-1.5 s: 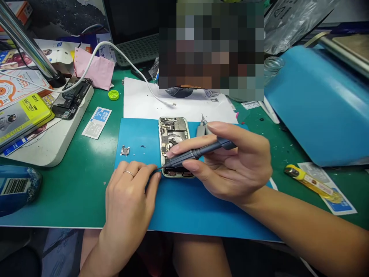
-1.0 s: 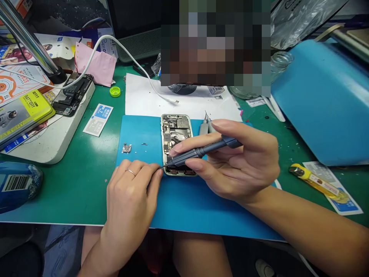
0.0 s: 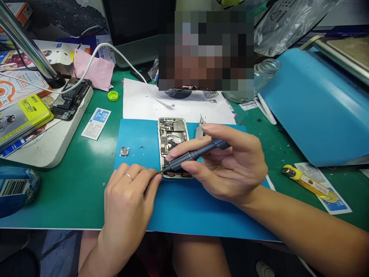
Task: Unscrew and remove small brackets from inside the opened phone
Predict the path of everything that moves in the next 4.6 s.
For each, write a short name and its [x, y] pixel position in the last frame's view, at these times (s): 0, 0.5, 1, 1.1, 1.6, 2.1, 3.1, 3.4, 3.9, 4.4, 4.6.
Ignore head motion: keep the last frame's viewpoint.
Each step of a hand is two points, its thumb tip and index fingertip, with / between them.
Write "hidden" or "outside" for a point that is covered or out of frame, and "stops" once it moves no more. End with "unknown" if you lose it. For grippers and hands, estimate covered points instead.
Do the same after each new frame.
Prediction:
dark blue-grey precision screwdriver: [192, 155] [192, 156] [194, 152] [193, 152] [196, 152] [193, 153] [194, 152] [194, 146] [186, 147] [181, 154] [180, 157]
left hand: [157, 174]/[158, 177] [157, 174]/[159, 176] [158, 174]/[161, 172] [158, 175]/[161, 172] [158, 175]/[161, 176] [161, 175]/[161, 173] [164, 177]/[160, 167] [165, 180]/[163, 174] [165, 183]/[169, 171] [167, 184]/[170, 174] [166, 184]/[169, 174]
right hand: [180, 166]/[208, 130] [179, 166]/[204, 130] [185, 162]/[216, 128] [184, 163]/[214, 129] [183, 164]/[211, 128] [182, 164]/[211, 129] [181, 162]/[211, 129] [180, 153]/[208, 125] [176, 154]/[191, 128] [184, 161]/[188, 137] [180, 165]/[175, 143]

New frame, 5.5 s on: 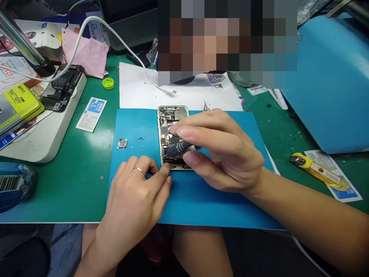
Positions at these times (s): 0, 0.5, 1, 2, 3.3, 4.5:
dark blue-grey precision screwdriver: [180, 147] [177, 150] [176, 150] [172, 152] [232, 120] [236, 120]
right hand: [184, 154]/[174, 133] [183, 154]/[168, 144] [182, 154]/[165, 140] [183, 157]/[165, 153] [245, 125]/[220, 123] [223, 141]/[212, 138]

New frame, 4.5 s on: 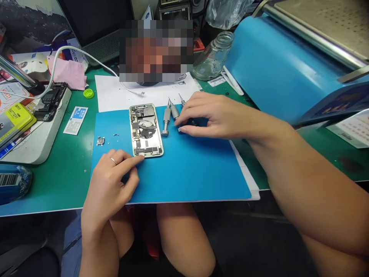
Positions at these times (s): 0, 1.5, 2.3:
grey precision screwdriver with silver rings: [167, 116] [167, 116] [169, 125]
left hand: [134, 164]/[144, 157] [138, 171]/[149, 155] [144, 164]/[154, 153]
right hand: [180, 130]/[176, 129] [173, 129]/[166, 123] [169, 126]/[160, 134]

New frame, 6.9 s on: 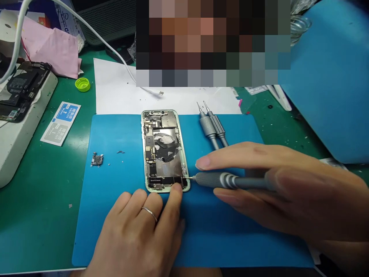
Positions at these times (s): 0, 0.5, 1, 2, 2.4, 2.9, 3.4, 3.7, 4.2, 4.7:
grey precision screwdriver with silver rings: hidden hidden [225, 180] [228, 180] [236, 183] [233, 181] [236, 182] [238, 178] hidden hidden

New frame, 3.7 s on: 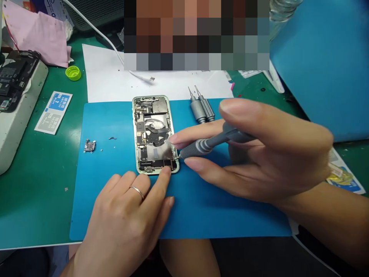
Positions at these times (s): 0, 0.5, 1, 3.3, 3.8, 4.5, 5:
grey precision screwdriver with silver rings: [204, 145] [215, 143] hidden hidden [192, 165] [189, 162] [184, 171]
left hand: [168, 195]/[169, 169] [169, 195]/[169, 167] [168, 191]/[167, 169] [163, 180]/[158, 161] [161, 178]/[160, 161] [159, 176]/[157, 169] [160, 177]/[159, 174]

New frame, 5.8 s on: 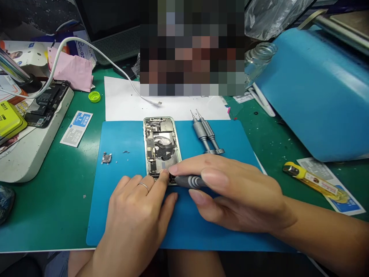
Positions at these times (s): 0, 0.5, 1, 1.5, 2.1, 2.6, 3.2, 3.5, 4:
grey precision screwdriver with silver rings: [194, 182] [196, 178] [191, 181] [189, 180] [190, 177] [199, 173] [200, 166] [201, 164] [204, 163]
left hand: [170, 187]/[168, 177] [171, 188]/[168, 176] [169, 186]/[169, 176] [169, 186]/[167, 178] [169, 187]/[167, 184] [169, 188]/[167, 176] [171, 188]/[169, 172] [175, 191]/[176, 174] [179, 195]/[186, 178]
right hand: [191, 186]/[190, 172] [189, 182]/[206, 156] [192, 187]/[175, 189] [186, 185]/[173, 182] [182, 184]/[200, 160] [190, 174]/[225, 127] [189, 171]/[216, 140] [188, 171]/[219, 137] [191, 171]/[222, 135]

